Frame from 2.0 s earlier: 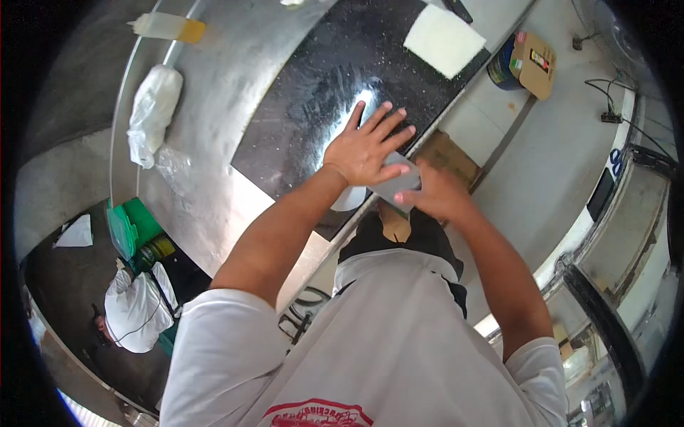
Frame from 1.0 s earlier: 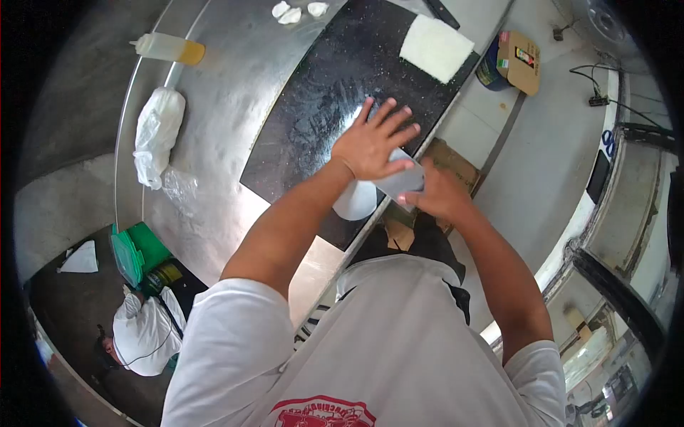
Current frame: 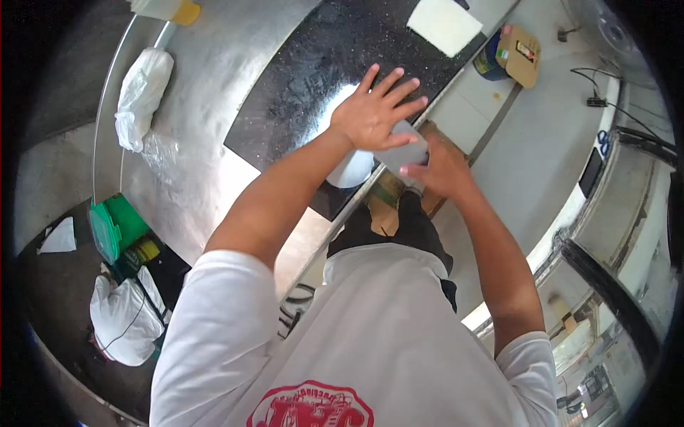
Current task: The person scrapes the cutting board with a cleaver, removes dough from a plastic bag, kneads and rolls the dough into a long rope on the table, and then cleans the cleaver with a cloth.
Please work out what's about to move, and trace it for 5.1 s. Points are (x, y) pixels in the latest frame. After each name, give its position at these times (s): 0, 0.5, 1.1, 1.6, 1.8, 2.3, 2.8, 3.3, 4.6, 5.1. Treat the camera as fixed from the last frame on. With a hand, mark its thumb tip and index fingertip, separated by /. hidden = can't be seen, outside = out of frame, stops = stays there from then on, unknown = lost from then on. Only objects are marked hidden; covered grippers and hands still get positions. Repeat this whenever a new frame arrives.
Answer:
green-handled cleaver: (400, 155) (338, 171) (342, 161) (363, 158) (361, 143) (344, 134) stops
round white dough wrapper: (351, 168) (308, 180) (315, 180) (338, 137) (343, 141) (332, 185) (309, 213) (321, 224) (330, 230) (322, 195)
left hand: (413, 139)/(422, 100) (289, 147)/(285, 129) (309, 177)/(315, 166) (335, 124)/(330, 120) (330, 130)/(326, 124) (312, 184)/(305, 160) (298, 227)/(296, 202) (316, 228)/(311, 202) (303, 226)/(317, 208) (326, 205)/(324, 187)
right hand: (406, 166)/(424, 142) (343, 205)/(362, 189) (352, 195)/(367, 177) (381, 174)/(392, 157) (388, 160)/(398, 148) (340, 183)/(335, 171) (321, 218)/(316, 204) (328, 225)/(323, 213) (338, 213)/(336, 211) (377, 189)/(386, 172)

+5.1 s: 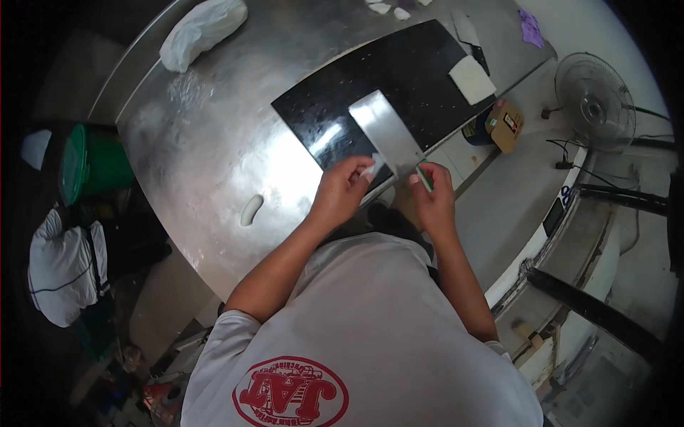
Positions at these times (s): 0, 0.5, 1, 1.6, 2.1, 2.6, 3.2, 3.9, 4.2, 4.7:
green-handled cleaver: (389, 137) (397, 163) (514, 109) (363, 174) (281, 213) (472, 168) (419, 158) (396, 192) (387, 186) (391, 192)
round white dough wrapper: (370, 169) (464, 44) (427, 33) stops
left hand: (368, 179)/(371, 164) (455, 36)/(448, 25) (422, 188)/(416, 187) (251, 214)/(241, 214) (240, 212)/(234, 205) (392, 173)/(387, 141) (425, 156)/(426, 125) (408, 186)/(426, 164) (411, 170)/(426, 149) (406, 182)/(423, 158)
right hand: (412, 178)/(419, 168) (421, 184)/(425, 185) (506, 131)/(498, 133) (384, 210)/(383, 204) (315, 232)/(315, 225) (485, 206)/(480, 209) (432, 176)/(429, 176) (397, 199)/(409, 189) (395, 199)/(405, 182) (396, 202)/(409, 186)

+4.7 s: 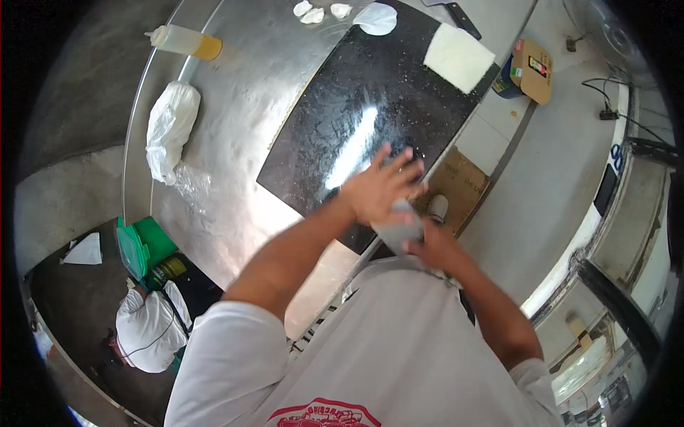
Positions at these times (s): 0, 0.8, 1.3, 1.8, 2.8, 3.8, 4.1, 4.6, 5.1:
green-handled cleaver: (399, 227) (414, 181) (419, 179) (427, 182) (372, 207) (450, 184) (451, 164) (423, 160) (430, 143)
round white dough wrapper: hidden (376, 199) (376, 199) (376, 199) (367, 196) (376, 37) stops
left hand: (408, 219)/(423, 183) (427, 167)/(434, 129) (433, 164)/(437, 126) (441, 166)/(448, 129) (339, 192)/(330, 166) (359, 56)/(354, 51) (451, 413)/(451, 395) outside outside
right hand: (400, 244)/(417, 216) (419, 204)/(436, 175) (426, 199)/(441, 172) (433, 202)/(447, 172) (377, 236)/(390, 218) (469, 223)/(472, 207) (477, 201)/(479, 192) (453, 188)/(448, 172) (456, 180)/(455, 169)

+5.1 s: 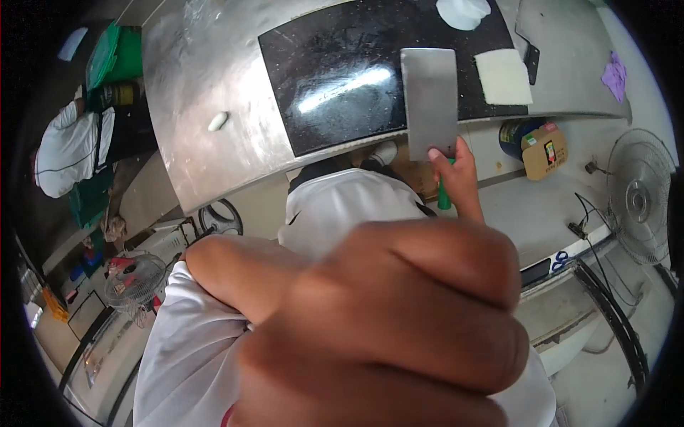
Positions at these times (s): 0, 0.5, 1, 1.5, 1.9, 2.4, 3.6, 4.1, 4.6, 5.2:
green-handled cleaver: (431, 110) (434, 106) (432, 104) (528, 100) (462, 108) (222, 150) (499, 91) (356, 146) (364, 142) (376, 122)
round white dough wrapper: hidden hidden hidden hidden hidden (195, 134) hidden hidden (338, 115) (349, 114)
left hand: outside (464, 425)/(387, 412) (383, 413)/(366, 389) (317, 218)/(306, 219) (236, 147)/(236, 151) (218, 129)/(210, 126) (383, 129)/(397, 91) (374, 137)/(402, 111) (380, 141)/(413, 123) (397, 123)/(429, 104)
right hand: (429, 153)/(433, 146) (433, 146)/(438, 139) (428, 146)/(434, 138) (506, 131)/(502, 129) (449, 135)/(452, 137) (241, 175)/(243, 172) (492, 112)/(483, 117) (359, 159)/(369, 165) (360, 161)/(384, 159) (367, 149)/(397, 141)

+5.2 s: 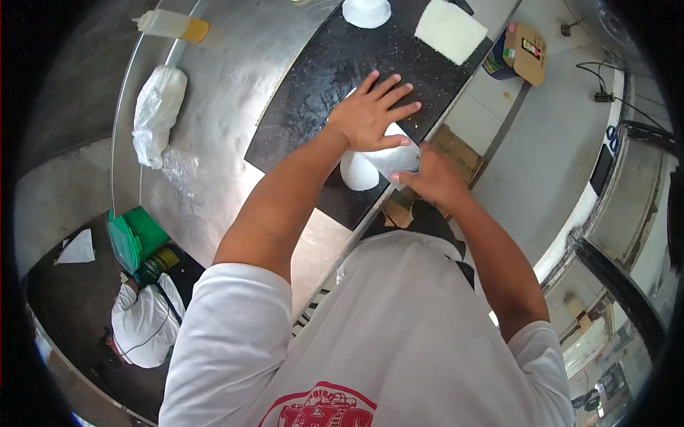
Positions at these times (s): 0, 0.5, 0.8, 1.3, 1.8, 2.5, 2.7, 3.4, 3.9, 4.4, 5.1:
green-handled cleaver: (391, 157) (395, 156) (413, 184) (417, 180) (409, 176) (355, 191) (361, 205) (472, 128) (454, 51) (297, 255) (467, 167)
round white dough wrapper: (359, 171) (359, 171) (359, 171) (359, 171) (359, 171) (339, 185) (347, 195) (367, 18) (362, 16) stops
left hand: (407, 146)/(418, 108) (412, 138)/(419, 102) (426, 173)/(436, 138) (434, 169)/(445, 135) (425, 166)/(439, 128) (324, 175)/(312, 149) (338, 188)/(329, 169) (348, 19)/(324, 13) (323, 229)/(310, 233) (279, 246)/(271, 244) (381, 186)/(367, 155)
right hand: (402, 184)/(419, 157) (401, 179)/(422, 147) (417, 204)/(434, 177) (421, 203)/(440, 179) (414, 205)/(431, 177) (364, 218)/(375, 198) (371, 226)/(379, 208) (493, 171)/(495, 158) (466, 78)/(465, 85) (330, 261)/(328, 255) (487, 211)/(485, 209)

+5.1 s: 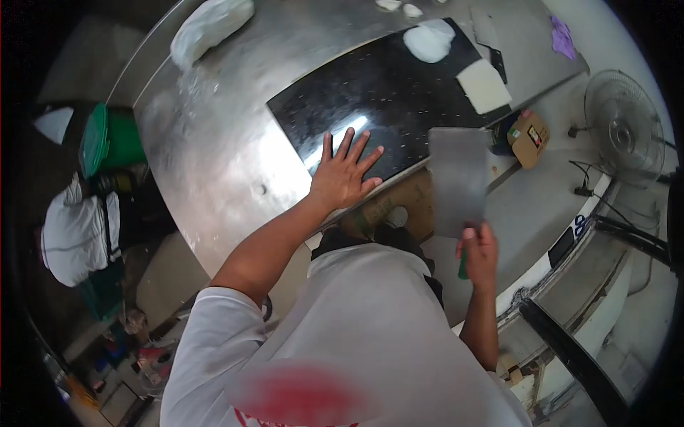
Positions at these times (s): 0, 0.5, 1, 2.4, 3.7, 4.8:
green-handled cleaver: (460, 187) (478, 122) (391, 179) (398, 178) (395, 210) (375, 163)
round white dough wrapper: hidden hidden (360, 179) (362, 172) (367, 152) (371, 163)
left hand: (376, 180)/(376, 149) (401, 149)/(396, 119) (403, 164)/(413, 133) (413, 169)/(428, 145) (410, 207)/(429, 183) (373, 116)/(376, 97)
right hand: (466, 227)/(462, 228) (475, 143)/(471, 150) (396, 192)/(400, 191) (399, 194)/(420, 183) (396, 221)/(410, 203) (363, 194)/(389, 184)

